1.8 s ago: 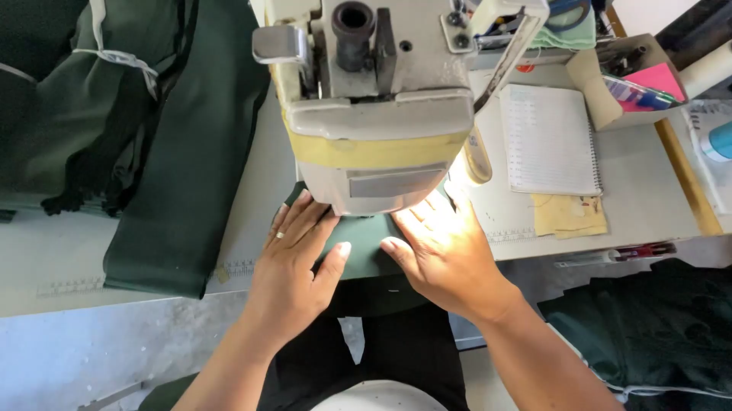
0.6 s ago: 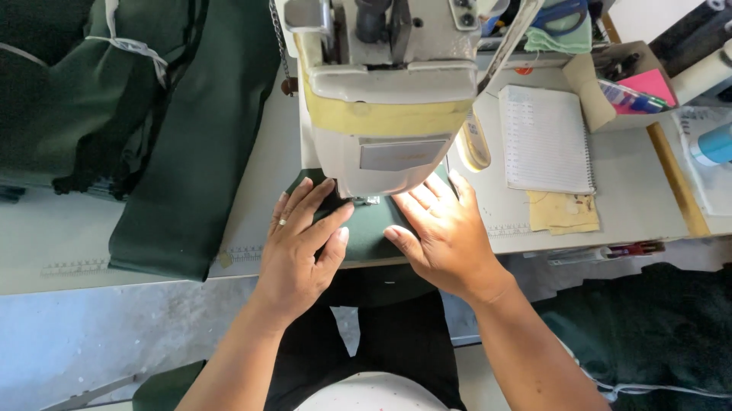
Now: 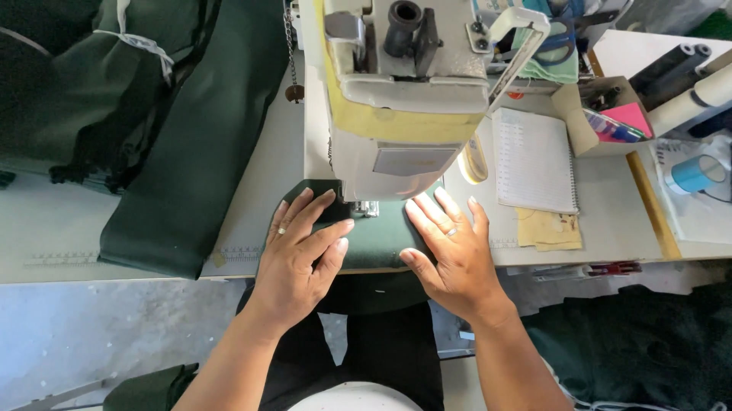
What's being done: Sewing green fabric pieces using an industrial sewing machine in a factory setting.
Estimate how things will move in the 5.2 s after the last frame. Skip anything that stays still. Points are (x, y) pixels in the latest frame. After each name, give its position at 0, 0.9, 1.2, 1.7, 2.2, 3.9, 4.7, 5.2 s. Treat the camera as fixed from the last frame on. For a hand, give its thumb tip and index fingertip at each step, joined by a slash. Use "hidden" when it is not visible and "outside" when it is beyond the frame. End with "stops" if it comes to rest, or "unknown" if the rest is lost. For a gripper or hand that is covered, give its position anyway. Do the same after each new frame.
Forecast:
dark green fabric strip: (372, 240) (375, 239) (374, 237) (369, 230) (369, 239) (293, 299) outside outside
left hand: (341, 242)/(350, 224) (341, 243)/(350, 226) (341, 241)/(348, 225) (362, 270)/(369, 252) (363, 268)/(377, 261) outside outside/(67, 399) (187, 229)/(167, 254)
right hand: (404, 251)/(407, 211) (407, 248)/(409, 211) (409, 244)/(410, 210) (411, 241)/(412, 203) (406, 265)/(409, 223) unknown

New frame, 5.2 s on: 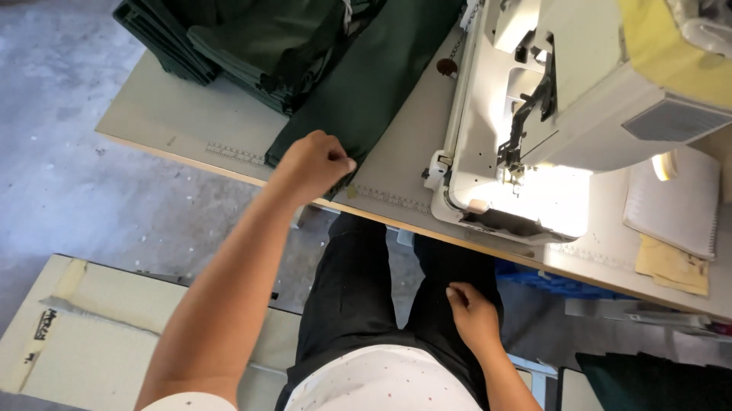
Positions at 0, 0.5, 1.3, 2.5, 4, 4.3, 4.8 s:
dark green fabric strip: (366, 86) (370, 83) (375, 83) (461, 330) (481, 212) stops
left hand: (351, 161)/(333, 177) (348, 170)/(338, 173) (325, 144)/(334, 143) (400, 276)/(399, 280) (480, 185)/(490, 166) stops
right hand: (452, 291)/(450, 286) (451, 286)/(448, 285) (431, 300)/(428, 290) (584, 340)/(586, 346) (559, 190)/(560, 198) (557, 192)/(555, 193) (559, 193)/(557, 165)

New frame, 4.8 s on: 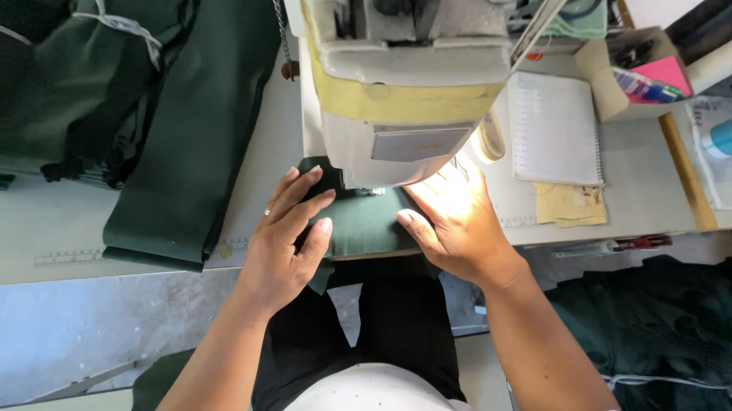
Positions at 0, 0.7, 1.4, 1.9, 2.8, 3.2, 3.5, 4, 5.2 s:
dark green fabric strip: (364, 226) (372, 228) (368, 227) (342, 220) (355, 219) (395, 219) (373, 221) (369, 220) (384, 225)
left hand: (325, 221)/(331, 197) (288, 237)/(284, 229) (260, 237)/(265, 223) (221, 175)/(224, 180) (226, 162)/(230, 160) (295, 160)/(295, 154) (337, 219)/(345, 197) (332, 220)/(338, 196) (337, 231)/(346, 207)
right hand: (402, 206)/(394, 173) (465, 184)/(450, 177) (466, 180)/(464, 191) (469, 173)/(465, 185) (474, 166)/(479, 181) (507, 177)/(518, 172) (405, 201)/(423, 217) (401, 203)/(401, 189) (427, 227)/(436, 184)

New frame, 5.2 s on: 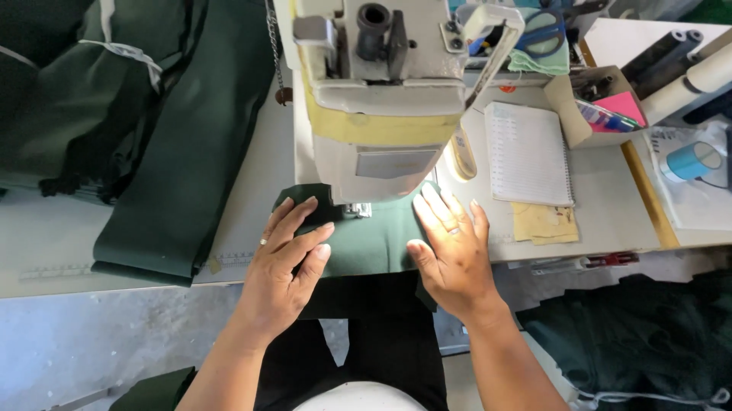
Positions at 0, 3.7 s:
dark green fabric strip: (368, 242) (368, 376)
left hand: (324, 248)/(333, 225) (305, 296)/(300, 281)
right hand: (409, 244)/(418, 204) (392, 403)/(383, 371)

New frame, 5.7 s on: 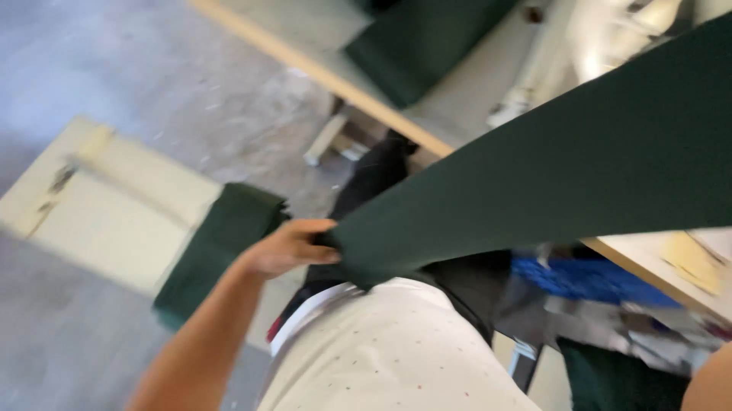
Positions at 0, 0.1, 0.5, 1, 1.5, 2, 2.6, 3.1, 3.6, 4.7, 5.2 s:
dark green fabric strip: (538, 177) (452, 188) (225, 273) (345, 165) stops
dark green fabric strip: (429, 46) (429, 46) (429, 46) (429, 46) (468, 1) (476, 3) outside (485, 233) (481, 269) (565, 157) (561, 155)
left hand: (344, 262)/(346, 251) (274, 275)/(274, 272) (149, 364)/(156, 364) (275, 128)/(282, 129) (437, 71)/(423, 82) (424, 66)/(426, 58) (474, 55)/(485, 76) (522, 157)/(520, 152) (445, 240)/(430, 233) (579, 123)/(591, 108) (567, 113)/(584, 106)

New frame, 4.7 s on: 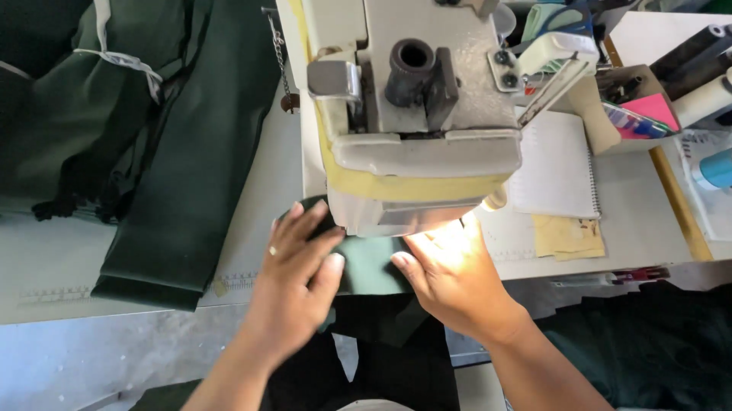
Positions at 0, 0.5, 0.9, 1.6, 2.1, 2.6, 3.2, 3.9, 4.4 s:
dark green fabric strip: (368, 265) (367, 267) (364, 268) (364, 272) (358, 267) (328, 269) (311, 260) (316, 257) (331, 260)
left hand: (335, 262)/(340, 236) (319, 258)/(335, 234) (318, 260)/(334, 237) (318, 263)/(334, 239) (282, 280)/(259, 231) (213, 239)/(214, 238) (201, 228)/(203, 241) (218, 219)/(214, 228) (215, 223)/(216, 216)
right hand: (404, 251)/(424, 263) (402, 255)/(397, 224) (401, 256)/(405, 233) (402, 257)/(398, 227) (414, 277)/(419, 235) (417, 286)/(421, 243) (421, 282)/(425, 244) (427, 262)/(425, 234) (461, 221)/(472, 229)

